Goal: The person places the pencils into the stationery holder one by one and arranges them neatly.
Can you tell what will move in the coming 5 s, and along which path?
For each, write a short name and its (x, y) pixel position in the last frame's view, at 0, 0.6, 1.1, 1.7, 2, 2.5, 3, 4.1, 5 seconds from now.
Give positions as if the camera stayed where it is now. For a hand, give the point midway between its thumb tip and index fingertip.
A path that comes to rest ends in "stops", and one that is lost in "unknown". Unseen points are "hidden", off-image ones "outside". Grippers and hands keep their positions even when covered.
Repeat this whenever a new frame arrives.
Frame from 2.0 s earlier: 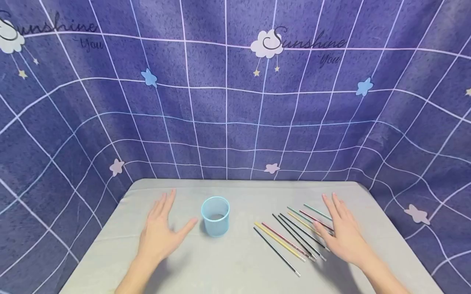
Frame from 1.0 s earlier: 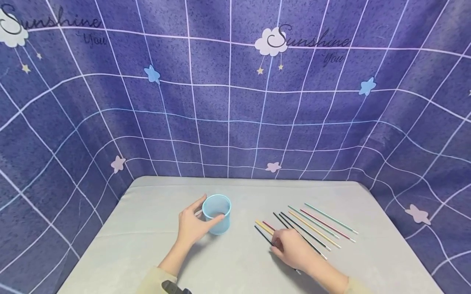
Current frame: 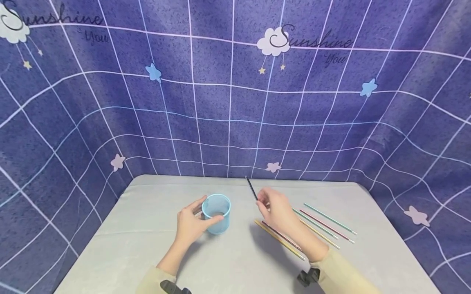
dark blue pencil: (257, 198) (231, 185) (216, 192) (209, 199) stops
yellow pencil: (280, 240) (280, 240) (280, 240) (280, 240) (280, 240) (280, 240) (280, 240) (277, 230) (258, 188)
right hand: (253, 202) (226, 183) (212, 191) (205, 200) (205, 201) (214, 195) (248, 197) (268, 231) (252, 185)

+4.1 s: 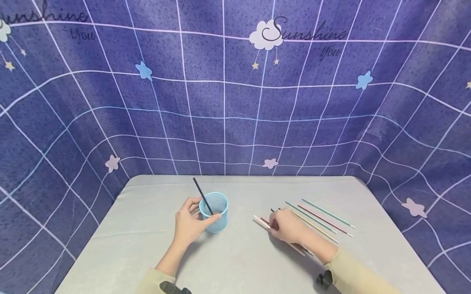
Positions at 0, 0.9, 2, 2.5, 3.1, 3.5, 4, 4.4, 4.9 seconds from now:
yellow pencil: (272, 229) (253, 188) (217, 188) (213, 197) (207, 198) stops
right hand: (266, 228) (248, 182) (215, 182) (208, 192) (201, 193) (200, 193) (213, 192) (248, 188) (271, 202)

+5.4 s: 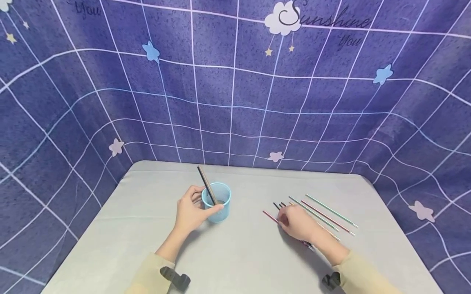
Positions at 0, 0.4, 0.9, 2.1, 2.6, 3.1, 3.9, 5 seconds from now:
red pencil: (283, 225) (280, 222) (269, 178) (221, 181) (215, 187) stops
right hand: (274, 221) (272, 218) (260, 174) (217, 176) (210, 183) (206, 181) (241, 170) (279, 211)

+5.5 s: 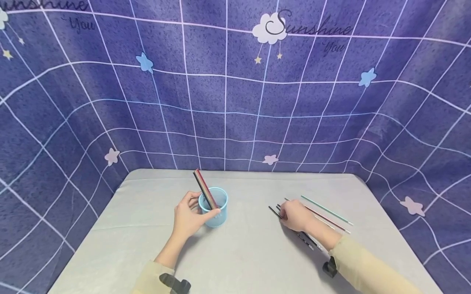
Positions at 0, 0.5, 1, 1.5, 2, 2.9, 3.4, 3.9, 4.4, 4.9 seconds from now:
black pencil: (287, 225) (278, 199) (251, 177) (229, 169) (220, 182) (209, 191) stops
right hand: (277, 219) (267, 191) (243, 171) (225, 165) (215, 177) (204, 187) (204, 185) (231, 181) (267, 192) (282, 214)

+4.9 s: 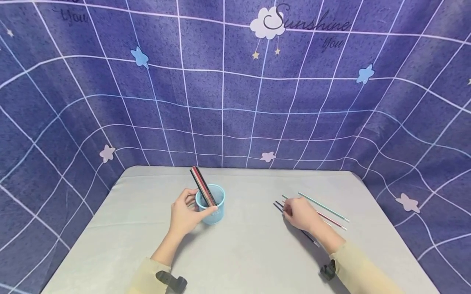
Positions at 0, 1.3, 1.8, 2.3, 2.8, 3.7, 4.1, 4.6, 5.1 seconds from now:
dark navy pencil: (293, 223) (249, 184) (229, 164) (219, 180) (215, 188) (208, 186) stops
right hand: (279, 212) (242, 172) (227, 157) (216, 171) (209, 180) (202, 177) (211, 171) (243, 174) (269, 186)

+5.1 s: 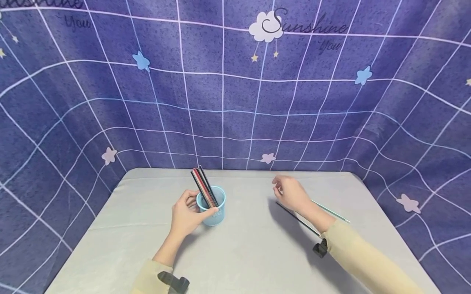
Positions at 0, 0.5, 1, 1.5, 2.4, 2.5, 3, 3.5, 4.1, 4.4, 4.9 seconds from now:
dark blue pencil: (300, 220) (300, 220) (293, 218) (294, 218) (261, 177) (253, 173) (229, 165) (208, 184) (203, 191) (200, 192) (198, 193)
right hand: (269, 186) (279, 202) (283, 209) (285, 214) (257, 169) (251, 165) (233, 161) (211, 177) (200, 189) (195, 187) (195, 187)

